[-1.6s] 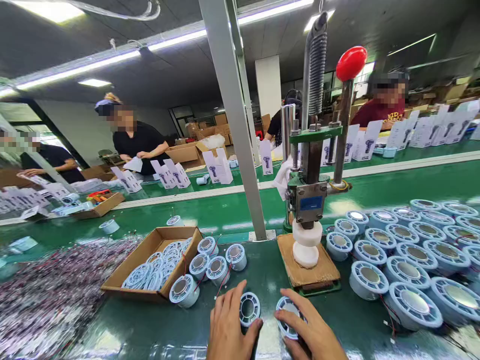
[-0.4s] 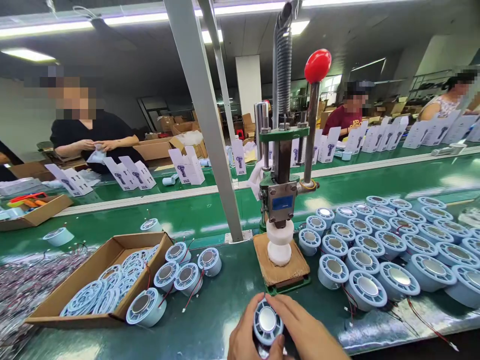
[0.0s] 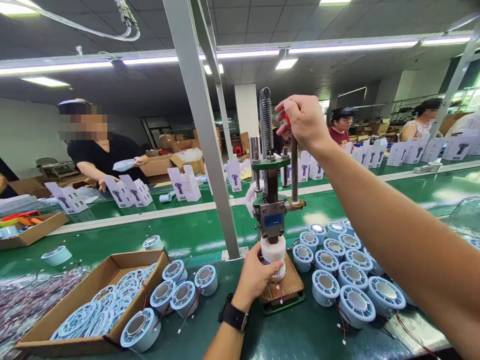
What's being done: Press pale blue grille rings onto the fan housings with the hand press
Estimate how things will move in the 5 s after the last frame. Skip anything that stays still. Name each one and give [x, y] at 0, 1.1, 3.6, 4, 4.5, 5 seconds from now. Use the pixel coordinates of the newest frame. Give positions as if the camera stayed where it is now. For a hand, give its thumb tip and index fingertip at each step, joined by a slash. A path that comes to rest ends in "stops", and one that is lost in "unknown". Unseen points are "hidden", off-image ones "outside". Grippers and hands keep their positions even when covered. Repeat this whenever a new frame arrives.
pale blue fan housing: [206, 279] [205, 276] [237, 285] [244, 328] [254, 355] [254, 354]
pale blue grille ring: hidden hidden [222, 343] [210, 347] [254, 347] [254, 346]
left hand: [282, 264]/[275, 244] [213, 287]/[220, 263] [225, 359]/[219, 324] [212, 359]/[203, 325] outside/[244, 318] outside/[243, 314]
right hand: [287, 97]/[275, 107] [293, 146]/[292, 119] [287, 322]/[277, 295] [249, 340]/[238, 304] outside/[259, 317] outside/[260, 313]

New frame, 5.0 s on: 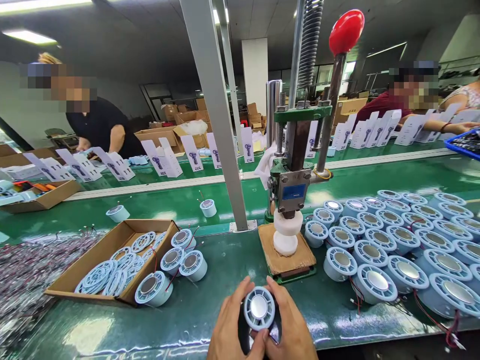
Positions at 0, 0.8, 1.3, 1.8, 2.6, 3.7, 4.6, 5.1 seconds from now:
press lever with red knob: [347, 32] [332, 38] [343, 31] [356, 23] [348, 30] stops
pale blue fan housing: [259, 314] [284, 237] [285, 236] [285, 236] [268, 262] [244, 240] stops
pale blue grille ring: [259, 307] [285, 231] [286, 229] [286, 229] [268, 259] [244, 236] stops
pale blue fan housing: [209, 208] [209, 208] [209, 208] [227, 207] [232, 284] [292, 306] [274, 313] [271, 310]
pale blue grille ring: hidden hidden hidden hidden hidden [246, 303] [273, 306] [270, 301]
left hand: [253, 328]/[250, 281] [292, 235]/[288, 216] [232, 210]/[228, 195] [237, 203]/[234, 199] [152, 245]/[146, 242] [248, 332]/[250, 282] [266, 328]/[267, 272] [268, 317]/[263, 277]
right hand: [266, 321]/[267, 281] outside/[335, 56] unknown

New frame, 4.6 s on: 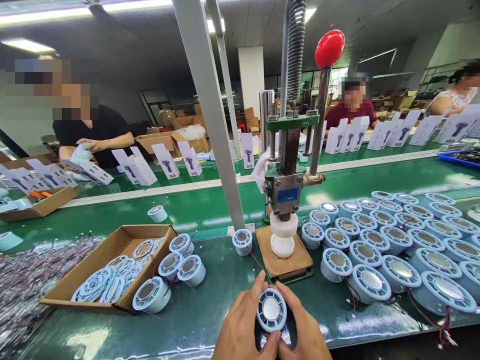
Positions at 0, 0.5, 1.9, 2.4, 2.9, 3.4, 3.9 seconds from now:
pale blue fan housing: [271, 316] [268, 313] [281, 241] [233, 274] [232, 265] stops
pale blue grille ring: [271, 309] [268, 305] [281, 235] [234, 269] [232, 260] stops
pale blue fan housing: [191, 270] [191, 270] [191, 270] [191, 270] [185, 279] [190, 274] hidden
pale blue grille ring: hidden hidden hidden hidden hidden [123, 238] [222, 319]
left hand: [264, 332]/[264, 274] [266, 321]/[261, 280] [295, 248]/[275, 214] [237, 297]/[220, 264] [150, 245]/[144, 239] [120, 233]/[125, 228] [218, 307]/[224, 292]
right hand: [281, 328]/[275, 288] [293, 317]/[273, 280] [338, 5]/[308, 47] [292, 148]/[283, 103] [203, 309]/[182, 293] [183, 287]/[180, 278] unknown

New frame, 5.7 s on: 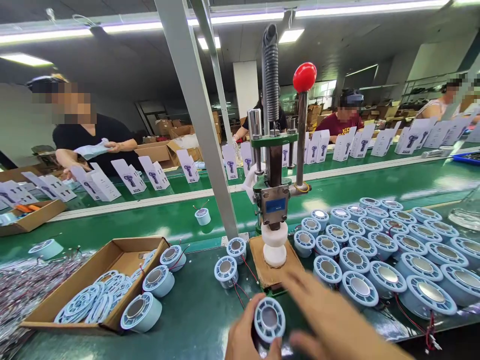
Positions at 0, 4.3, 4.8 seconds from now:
pale blue fan housing: [269, 324] [214, 268] [214, 268]
pale blue grille ring: [269, 317] [214, 264] [214, 264]
pale blue fan housing: [203, 215] hidden [294, 328]
pale blue grille ring: hidden [86, 303] [221, 337]
left hand: [267, 328]/[261, 288] [102, 289]/[94, 291] [192, 337]/[209, 341]

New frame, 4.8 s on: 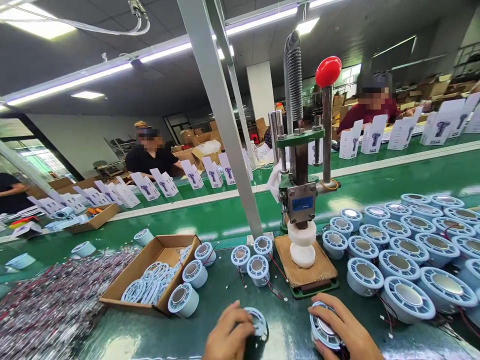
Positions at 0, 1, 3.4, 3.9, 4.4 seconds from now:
pale blue fan housing: [325, 326] [289, 331] hidden [304, 254] [238, 314]
pale blue grille ring: [253, 322] [289, 324] hidden [303, 249] [237, 309]
left hand: [228, 318]/[243, 324] [288, 345]/[271, 286] unknown
right hand: [321, 332]/[309, 310] [294, 342]/[291, 301] unknown

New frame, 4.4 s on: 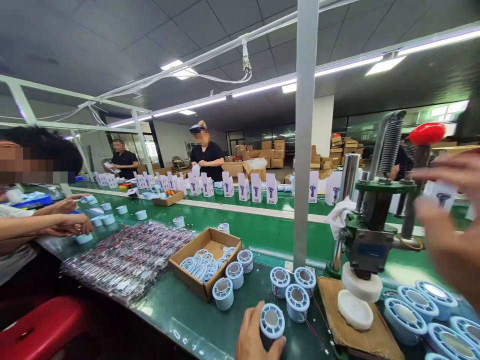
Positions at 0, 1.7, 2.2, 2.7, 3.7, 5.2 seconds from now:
press lever with red knob: [427, 134] [427, 134] [427, 134] [427, 134] [427, 134] [414, 131]
pale blue fan housing: [271, 326] [270, 291] stops
pale blue grille ring: [271, 320] [270, 287] stops
pale blue fan housing: [223, 293] outside outside outside [346, 319] [346, 354]
pale blue grille ring: hidden outside [307, 351] outside [351, 312] [349, 346]
left hand: [274, 338]/[263, 300] [297, 350]/outside outside/[304, 322] outside/[351, 331] [362, 339]/[345, 295] outside/[328, 309]
right hand: [396, 199]/[387, 177] outside outside/[385, 357] outside/[359, 349] [451, 181]/[454, 140] [421, 112]/[401, 126]

